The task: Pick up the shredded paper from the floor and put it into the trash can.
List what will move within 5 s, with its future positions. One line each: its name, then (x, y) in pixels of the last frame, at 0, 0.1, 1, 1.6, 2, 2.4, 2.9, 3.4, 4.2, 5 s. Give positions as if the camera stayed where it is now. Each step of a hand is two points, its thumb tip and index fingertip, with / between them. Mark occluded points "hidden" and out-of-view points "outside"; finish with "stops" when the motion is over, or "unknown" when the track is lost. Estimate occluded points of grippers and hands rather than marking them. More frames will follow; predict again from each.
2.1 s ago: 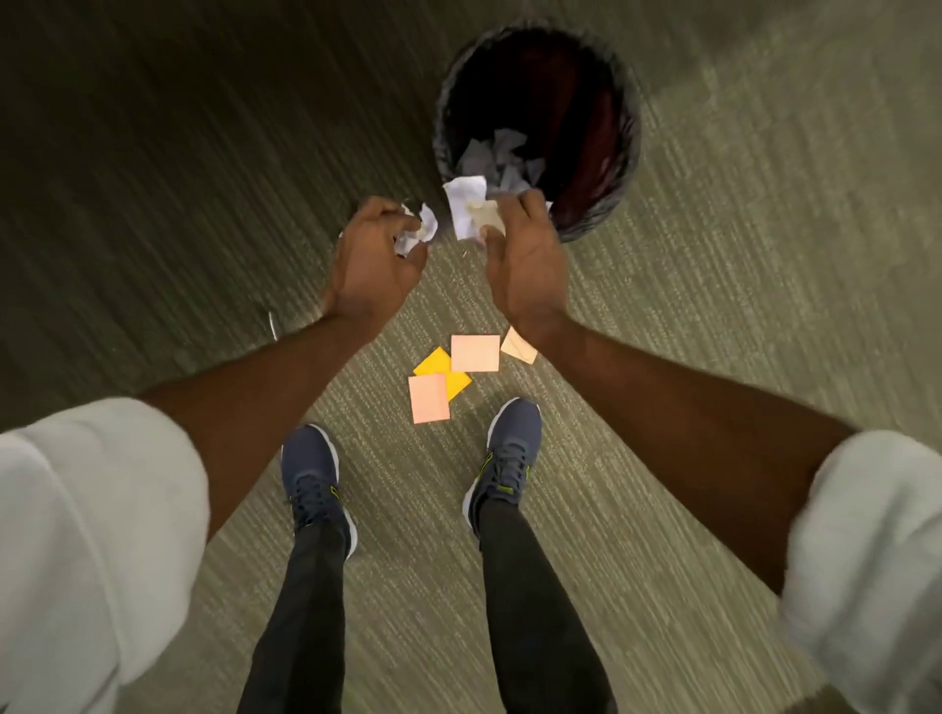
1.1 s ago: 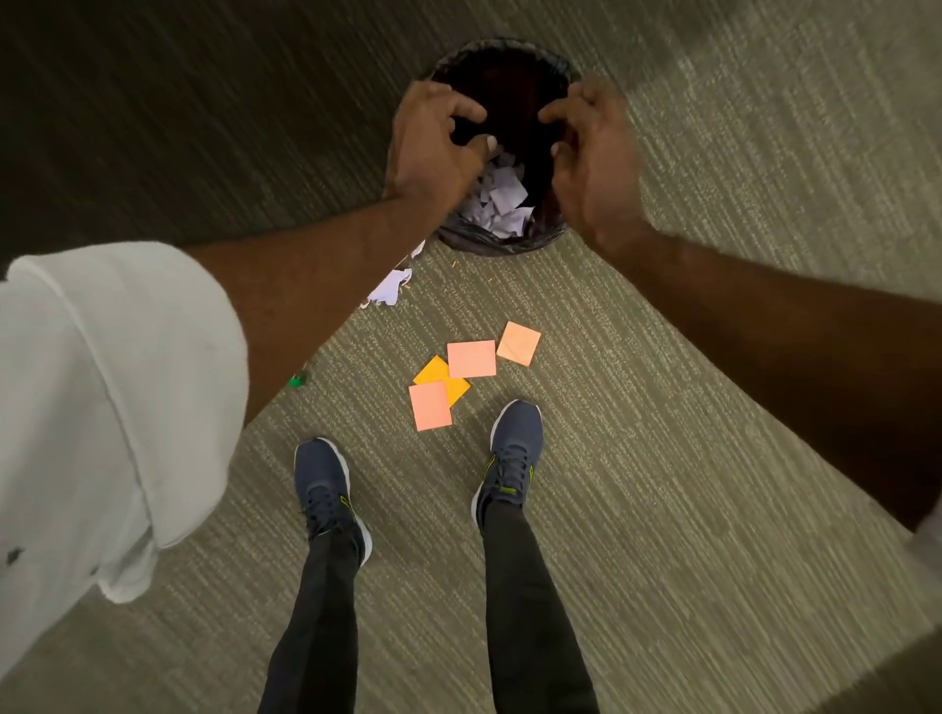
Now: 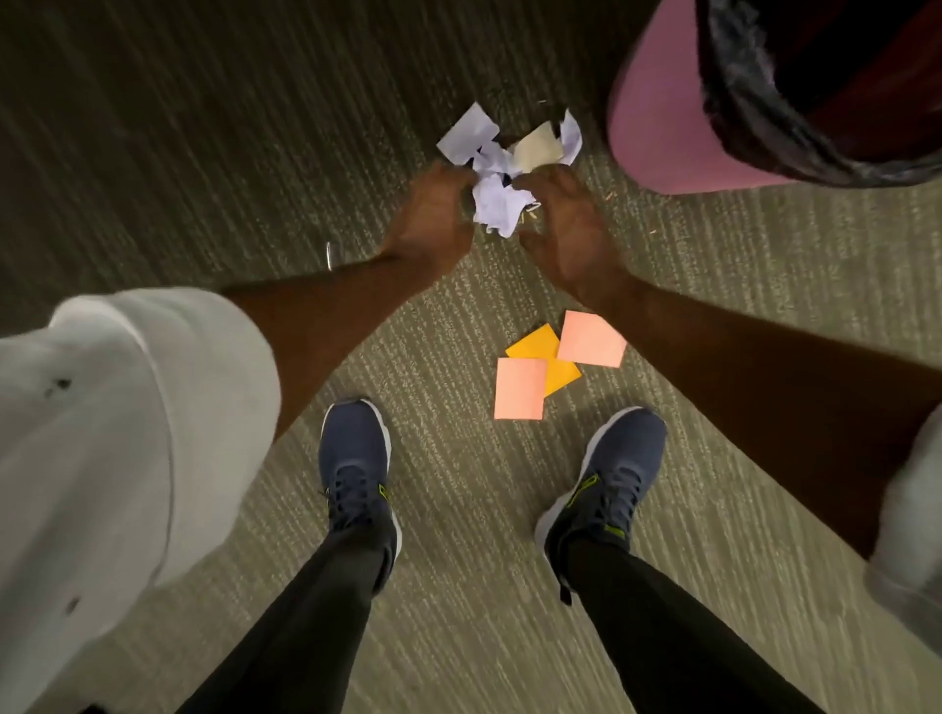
torn white paper scraps: (474, 140) (480, 135) (482, 217) (504, 166) (646, 39) outside hidden hidden hidden hidden
crumpled white paper piece: (500, 205) (498, 203) (490, 252) (537, 225) (728, 84) outside hidden hidden hidden hidden
small crumpled white paper scrap: hidden hidden hidden hidden (540, 235) (540, 235) (540, 235) (540, 235) (540, 235) (510, 244)
cream paper square with white scrap: (543, 146) (543, 146) (543, 146) (543, 146) (543, 146) (543, 146) (543, 146) (543, 146) (543, 146) (522, 196)
left hand: (466, 215)/(467, 176) (468, 190)/(470, 156) (471, 218)/(477, 206) (481, 169)/(480, 161) (643, 22)/(635, 9) outside outside (599, 40)/outside (531, 235)/(525, 215) (500, 243)/(510, 232)
right hand: (522, 234)/(522, 190) (510, 228)/(507, 183) (516, 249)/(487, 229) (600, 227)/(569, 216) (862, 94)/(838, 83) outside outside (868, 169)/(827, 119) (563, 225)/(574, 173) (541, 182)/(533, 172)

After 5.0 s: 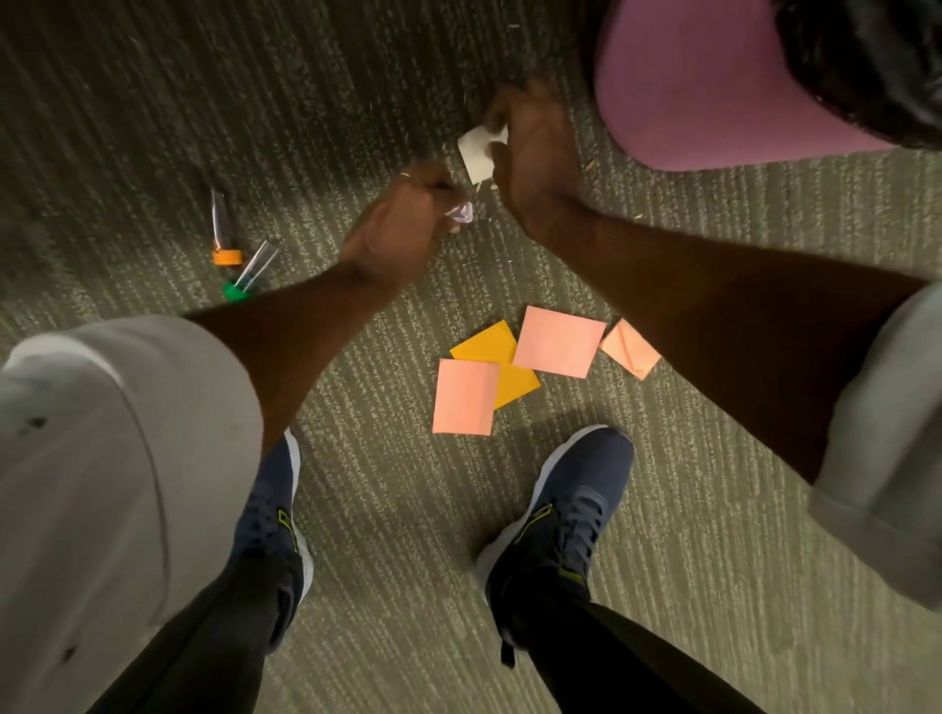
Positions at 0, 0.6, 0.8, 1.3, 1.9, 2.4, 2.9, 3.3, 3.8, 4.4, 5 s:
small crumpled white paper scrap: (461, 213) (412, 196) (464, 97) hidden hidden hidden hidden hidden hidden hidden hidden
cream paper square with white scrap: (480, 152) (521, 192) (619, 106) hidden hidden hidden hidden hidden hidden hidden hidden
left hand: (447, 210)/(462, 198) (412, 214)/(432, 183) (482, 142)/(478, 89) unknown
right hand: (506, 135)/(496, 120) (577, 206)/(532, 151) (699, 140)/(653, 23) unknown

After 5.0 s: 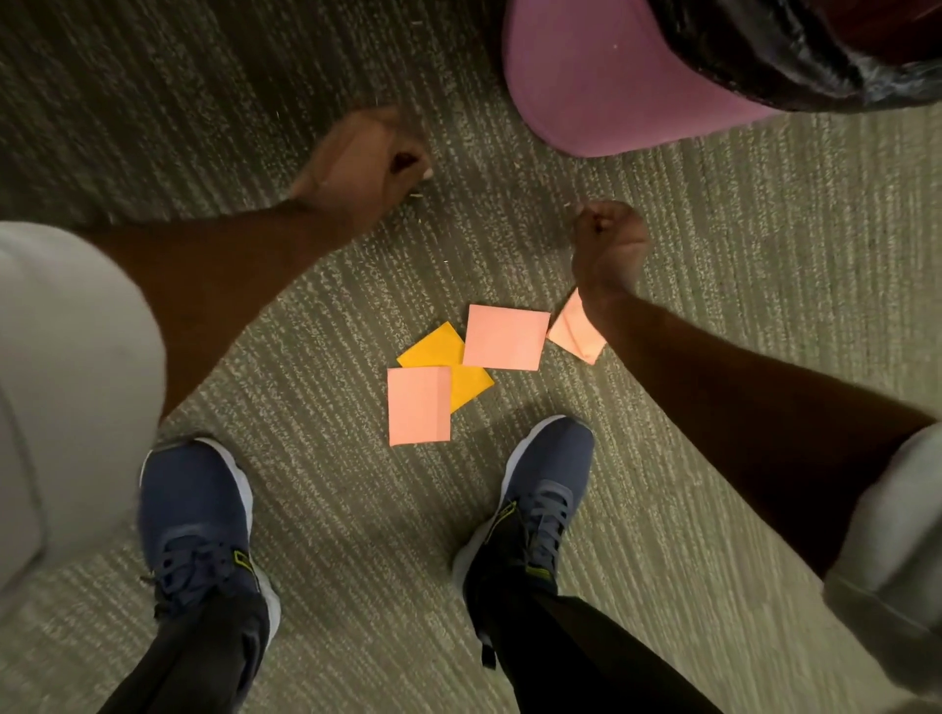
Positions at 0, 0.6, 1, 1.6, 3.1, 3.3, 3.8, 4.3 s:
left hand: (424, 168)/(423, 162) (424, 207)/(423, 196) (430, 188)/(418, 178) (412, 156)/(423, 148) (314, 125)/(321, 137) (274, 136)/(292, 153) outside unknown
right hand: (583, 211)/(579, 215) (572, 201)/(571, 209) (564, 197)/(575, 200) (523, 168)/(519, 168) (441, 208)/(436, 188) (434, 229)/(446, 202) outside unknown

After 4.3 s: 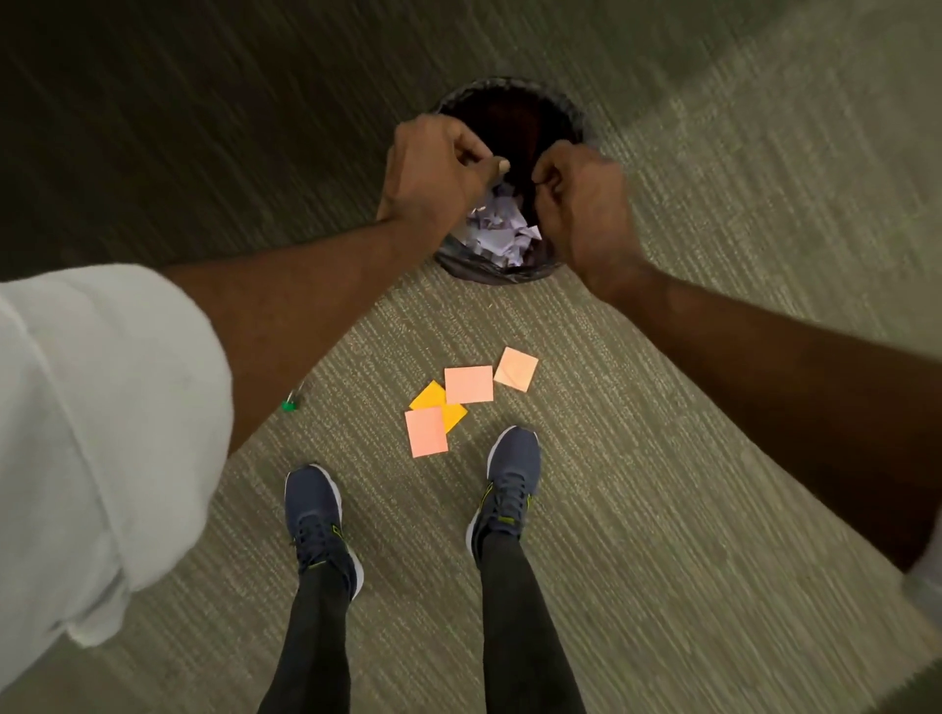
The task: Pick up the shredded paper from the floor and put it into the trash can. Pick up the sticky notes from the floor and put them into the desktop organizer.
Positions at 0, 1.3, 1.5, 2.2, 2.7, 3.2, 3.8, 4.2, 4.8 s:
pink and yellow sticky notes: (431, 421) (431, 421) (431, 421) (437, 417) (438, 421) (445, 427) (445, 426) (408, 428) (217, 367)
pair of pink sticky notes: (483, 380) (483, 380) (483, 380) (468, 381) (478, 369) (530, 369) (524, 368) (505, 367) (385, 331)
left hand: (506, 152)/(486, 155) (395, 423)/(397, 415) (402, 433)/(405, 426) (425, 442)/(421, 399) (430, 442)/(429, 402) (435, 429)/(429, 426) (418, 418)/(436, 406) (380, 421)/(383, 410) (151, 375)/(207, 359)
right hand: (555, 186)/(540, 179) (476, 403)/(468, 391) (465, 401)/(458, 388) (466, 403)/(460, 365) (470, 381)/(480, 371) (513, 375)/(536, 367) (506, 373)/(524, 363) (491, 374)/(499, 360) (344, 345)/(360, 336)

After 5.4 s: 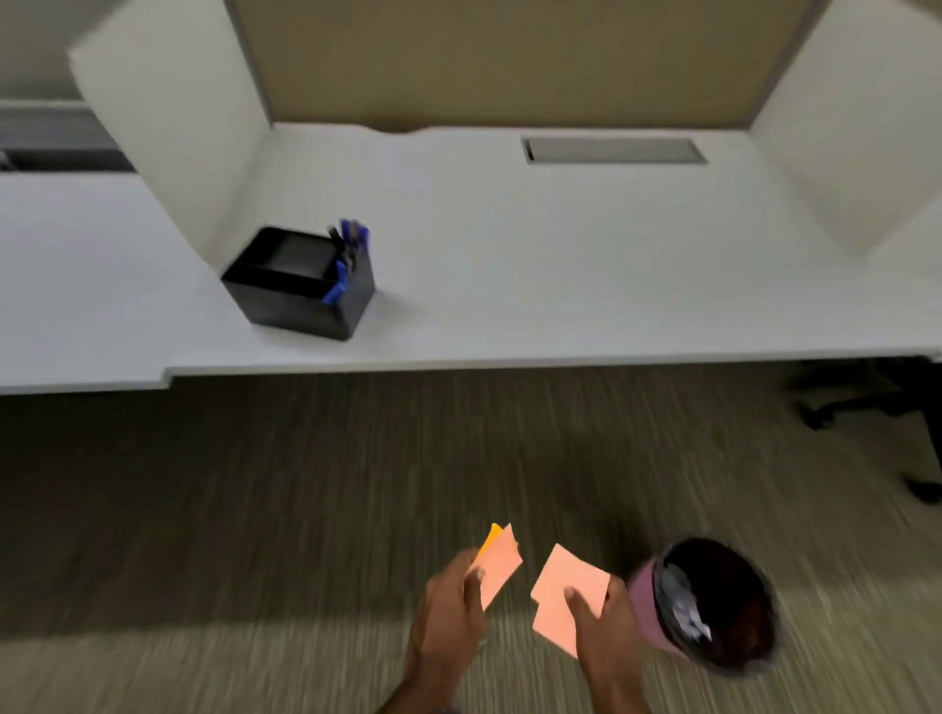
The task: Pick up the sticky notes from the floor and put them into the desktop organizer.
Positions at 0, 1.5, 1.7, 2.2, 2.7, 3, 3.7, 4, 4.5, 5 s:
pink and yellow sticky notes: (497, 561) (251, 252) (261, 270) (269, 279) (266, 275) (272, 278) (273, 288) (263, 281) (260, 290) (261, 290)
pair of pink sticky notes: (568, 596) (323, 240) (297, 238) (293, 246) (275, 215) (271, 205) (274, 223) (263, 229) (253, 237) (250, 277)
left hand: (481, 569)/(488, 553) (214, 236)/(228, 230) (224, 259)/(238, 252) (223, 271)/(243, 260) (211, 269)/(242, 249) (235, 262)/(261, 252) (238, 277)/(246, 267) (228, 265)/(245, 261) (225, 276)/(219, 267) (225, 275)/(230, 243)
right hand: (571, 593)/(588, 587) (335, 227)/(343, 217) (307, 220)/(320, 211) (300, 230)/(315, 220) (288, 205)/(292, 196) (288, 198)/(285, 183) (287, 223)/(295, 213) (282, 230)/(287, 220) (274, 246)/(274, 236) (260, 277)/(263, 262)

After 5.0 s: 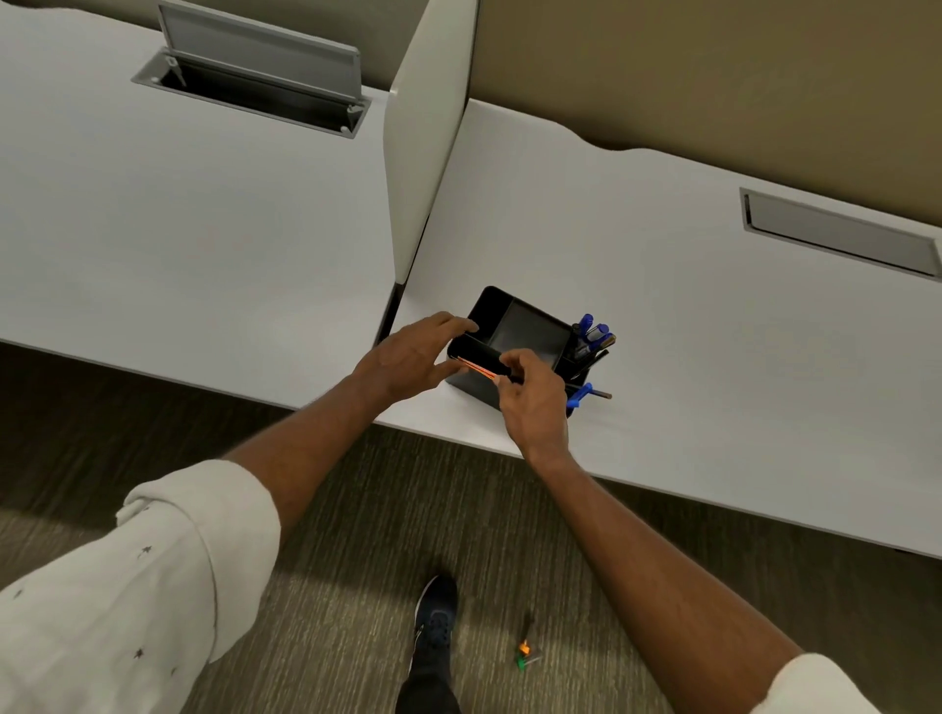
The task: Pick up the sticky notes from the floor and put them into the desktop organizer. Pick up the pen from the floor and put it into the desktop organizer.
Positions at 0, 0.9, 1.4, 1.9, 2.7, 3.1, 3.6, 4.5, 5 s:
clear tube with orange cap: (525, 640) (525, 640) (525, 640) (525, 640) (525, 640) (525, 640) (532, 637) (585, 691) (640, 710)
clear tube with green cap: (527, 661) (527, 661) (527, 661) (527, 661) (527, 661) (527, 661) (528, 665) (595, 698) outside
left hand: (464, 364)/(472, 323) (543, 431)/(538, 366) (686, 693)/(667, 600) outside (555, 709)/(553, 673) (526, 677)/(535, 652) (531, 645)/(528, 629) (606, 680)/(599, 683) (673, 703)/(640, 674)
right hand: (500, 376)/(504, 357) (594, 454)/(622, 408) (769, 704)/(796, 642) outside outside (527, 692)/(542, 667) (521, 666)/(535, 648) outside/(599, 653) outside/(663, 661)

